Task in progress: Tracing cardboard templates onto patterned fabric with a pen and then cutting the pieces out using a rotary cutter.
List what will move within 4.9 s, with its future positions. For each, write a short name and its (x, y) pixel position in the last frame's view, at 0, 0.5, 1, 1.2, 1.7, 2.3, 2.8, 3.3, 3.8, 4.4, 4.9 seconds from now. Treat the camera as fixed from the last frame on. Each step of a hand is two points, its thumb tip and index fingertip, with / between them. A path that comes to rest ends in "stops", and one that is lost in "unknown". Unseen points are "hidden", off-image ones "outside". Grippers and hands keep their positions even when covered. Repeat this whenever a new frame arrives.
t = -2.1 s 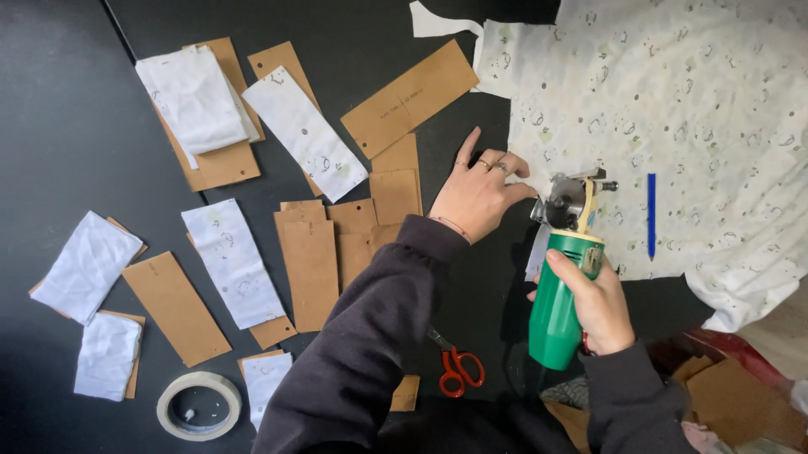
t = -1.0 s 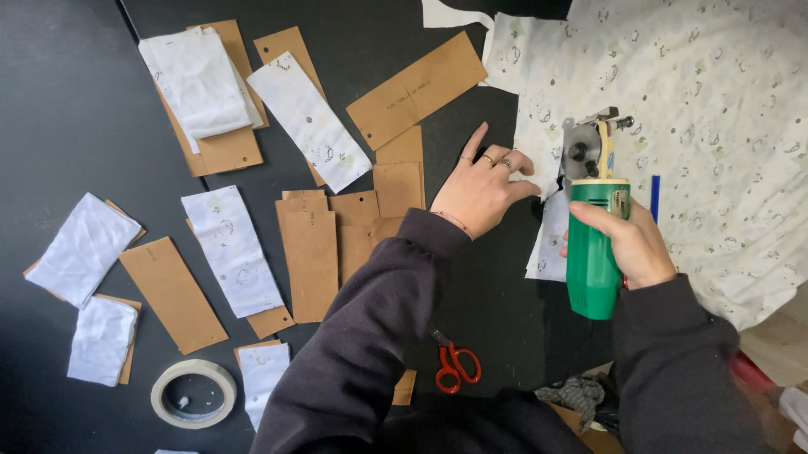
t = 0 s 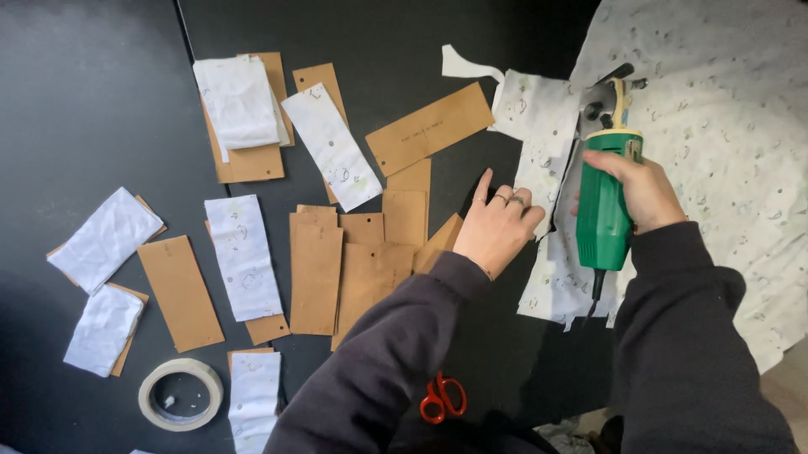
green electric rotary cutter: (606, 183) (644, 185) (649, 149) (644, 147) (620, 134) (634, 168) (600, 289) (582, 279) (562, 269) (537, 261) (554, 338)
patterned white fabric strip with thin tail: (538, 136) (530, 142) (528, 147) (529, 149) (523, 150) (519, 163) (500, 169) (503, 174) (497, 173) (495, 173) (502, 182)
left hand: (532, 227)/(535, 215) (506, 231)/(517, 223) (499, 241)/(522, 227) (501, 244)/(525, 228) (502, 242)/(523, 228) (495, 250)/(512, 243) (485, 291)/(493, 274) (489, 284)/(490, 274) (480, 286)/(489, 271) (490, 284)/(488, 277) (451, 270)/(451, 263)
right hand: (593, 153)/(589, 162) (629, 196)/(626, 171) (643, 178)/(629, 141) (641, 176)/(623, 137) (620, 165)/(603, 129) (639, 205)/(631, 162) (596, 317)/(595, 279) (577, 306)/(572, 264) (559, 296)/(553, 258) (533, 287)/(525, 248) (532, 346)/(535, 318)

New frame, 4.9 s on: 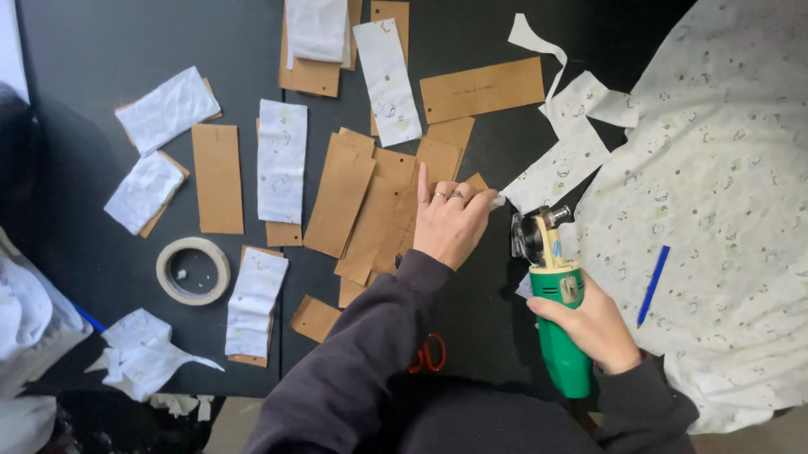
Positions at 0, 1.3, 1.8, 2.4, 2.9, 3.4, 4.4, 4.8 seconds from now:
green electric rotary cutter: (558, 303) (480, 288) (474, 293) (468, 307) (472, 289) (482, 277) (531, 236) (549, 224)
patterned white fabric strip with thin tail: (572, 129) (554, 132) (549, 130) (551, 131) (557, 128) (555, 128) (560, 124) (561, 124)
left hand: (482, 206)/(486, 197) (463, 213)/(483, 210) (464, 210)/(478, 204) (482, 199)/(492, 200) (485, 198)/(485, 199) stops
right hand: (534, 302)/(545, 280) (486, 260)/(485, 265) (482, 265)/(480, 269) (472, 284)/(476, 283) (480, 265)/(479, 270) (492, 249)/(488, 257) (548, 205)/(532, 216) (568, 187)/(551, 201)

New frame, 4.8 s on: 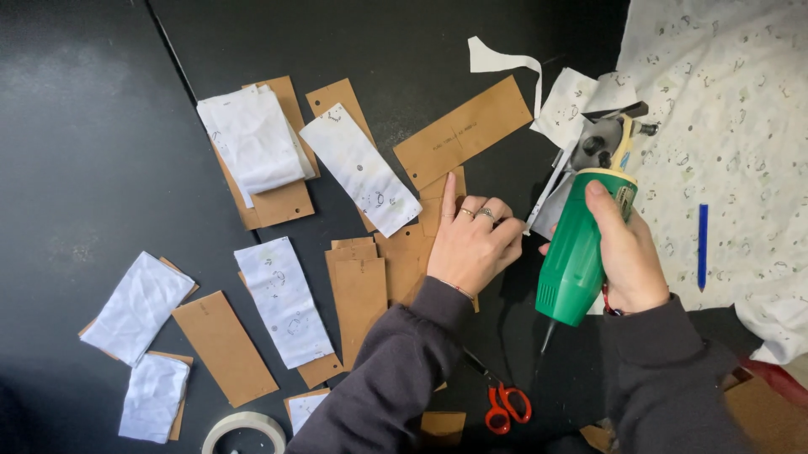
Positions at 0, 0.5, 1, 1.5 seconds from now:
green electric rotary cutter: (588, 227) (608, 195) (644, 159) (627, 126)
patterned white fabric strip with thin tail: (559, 124) (564, 122) (599, 121) (540, 237)
left hand: (511, 229)/(510, 232) (513, 229)/(512, 232) (521, 237)/(521, 239) (501, 286)/(495, 280)
right hand: (596, 186)/(575, 197) (617, 153)/(588, 171) (667, 111)/(627, 122) (639, 98)/(612, 92)

